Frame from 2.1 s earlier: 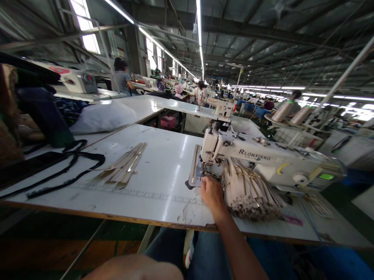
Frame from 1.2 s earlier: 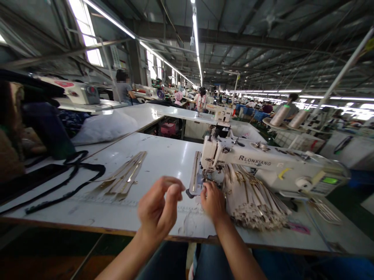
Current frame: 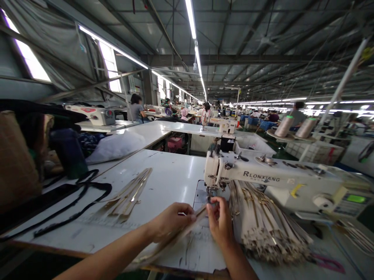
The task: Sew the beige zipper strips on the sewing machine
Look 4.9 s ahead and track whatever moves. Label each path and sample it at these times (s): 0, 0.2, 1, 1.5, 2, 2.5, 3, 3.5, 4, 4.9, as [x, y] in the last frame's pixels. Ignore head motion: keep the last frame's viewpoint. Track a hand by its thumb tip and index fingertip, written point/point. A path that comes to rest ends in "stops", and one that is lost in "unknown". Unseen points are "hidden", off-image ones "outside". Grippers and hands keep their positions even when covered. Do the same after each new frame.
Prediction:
beige zipper strip: [174, 239] [200, 236] [212, 242] [213, 242] [212, 244] [211, 244] [209, 242] [209, 241] stops
left hand: [196, 218]/[193, 220] [200, 209]/[195, 212] [207, 205]/[207, 203] [208, 205]/[211, 207] [209, 206]/[213, 207] [209, 204]/[213, 206] [209, 201]/[211, 205] [207, 203]/[209, 203] [207, 201]/[209, 200] [208, 203]/[212, 205]
right hand: [209, 206]/[209, 204] [205, 209]/[199, 216] [210, 208]/[207, 209] [213, 208]/[210, 205] [213, 208]/[210, 207] [213, 209]/[210, 207] [211, 209]/[209, 205] [211, 208]/[209, 202] [211, 208]/[209, 201] [214, 221]/[208, 217]

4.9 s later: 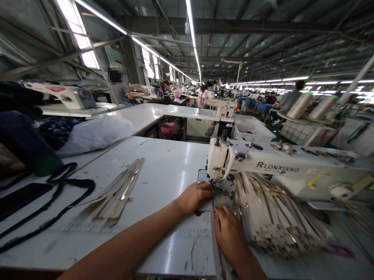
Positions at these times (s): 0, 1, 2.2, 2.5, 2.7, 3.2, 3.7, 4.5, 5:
beige zipper strip: [216, 236] [211, 210] [166, 190] [145, 189] [130, 188] stops
beige zipper strip: hidden hidden hidden hidden hidden hidden [271, 195] [214, 192] [203, 197]
left hand: [213, 197]/[217, 198] [210, 195]/[212, 196] [170, 194]/[176, 185] unknown
right hand: [220, 215]/[212, 210] [215, 199]/[212, 193] [210, 204]/[204, 198] [210, 204]/[203, 198] [210, 204]/[203, 198] [251, 194]/[250, 189] [287, 204]/[282, 204] [198, 227]/[189, 227] unknown

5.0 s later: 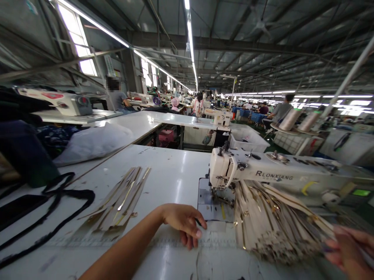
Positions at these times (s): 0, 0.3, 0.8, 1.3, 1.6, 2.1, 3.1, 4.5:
beige zipper strip: [207, 205] [200, 209] [187, 216] [198, 206] [203, 199] [204, 204] [199, 190] [199, 202]
left hand: [203, 239]/[207, 234] [187, 223]/[200, 228] [188, 229]/[196, 222] [194, 205]/[196, 197] [206, 191]/[202, 195] [208, 194]/[207, 193] [204, 189]/[203, 193] [205, 189]/[202, 193]

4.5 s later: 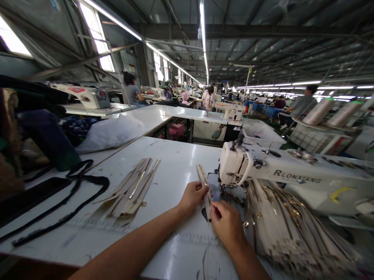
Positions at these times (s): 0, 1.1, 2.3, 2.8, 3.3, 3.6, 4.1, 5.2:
beige zipper strip: [207, 198] [207, 193] [214, 196] [216, 197] [215, 195] [220, 193] [220, 194] [221, 197]
left hand: [213, 185]/[210, 189] [206, 177]/[206, 177] [215, 193]/[218, 195] [216, 193]/[220, 193] [217, 192]/[219, 192] [222, 187]/[221, 190] [222, 189]/[223, 191] [220, 192]/[223, 191]
right hand: [215, 207]/[210, 205] [213, 203]/[208, 210] [223, 204]/[219, 201] [225, 206]/[220, 202] [226, 208]/[220, 203] [227, 205]/[221, 197] [226, 208]/[221, 203] [227, 210]/[221, 207]

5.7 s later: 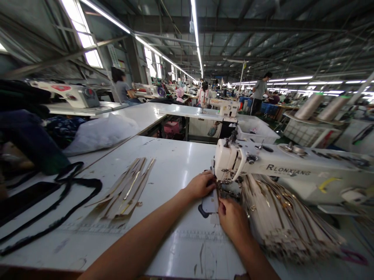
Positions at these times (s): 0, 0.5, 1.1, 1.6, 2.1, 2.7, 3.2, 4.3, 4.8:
beige zipper strip: [217, 193] [217, 193] [217, 193] [216, 189] [215, 184] [214, 177] [214, 175] [217, 196] [213, 219]
left hand: [215, 187]/[217, 185] [215, 202]/[221, 201] [216, 203]/[221, 203] [215, 200]/[218, 200] [213, 199]/[219, 189] [212, 199]/[217, 190] [212, 198]/[217, 189] [217, 192]/[219, 189] [217, 196]/[210, 189]
right hand: [223, 205]/[217, 202] [224, 210]/[220, 208] [224, 213]/[221, 215] [225, 208]/[219, 200] [223, 206]/[219, 194] [223, 209]/[218, 201] [218, 211]/[213, 209] [219, 209]/[213, 209] [226, 200]/[219, 197]

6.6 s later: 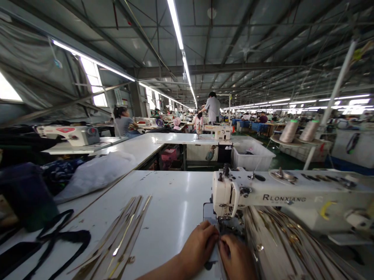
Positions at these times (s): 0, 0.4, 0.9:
beige zipper strip: [222, 264] [221, 262] [217, 255]

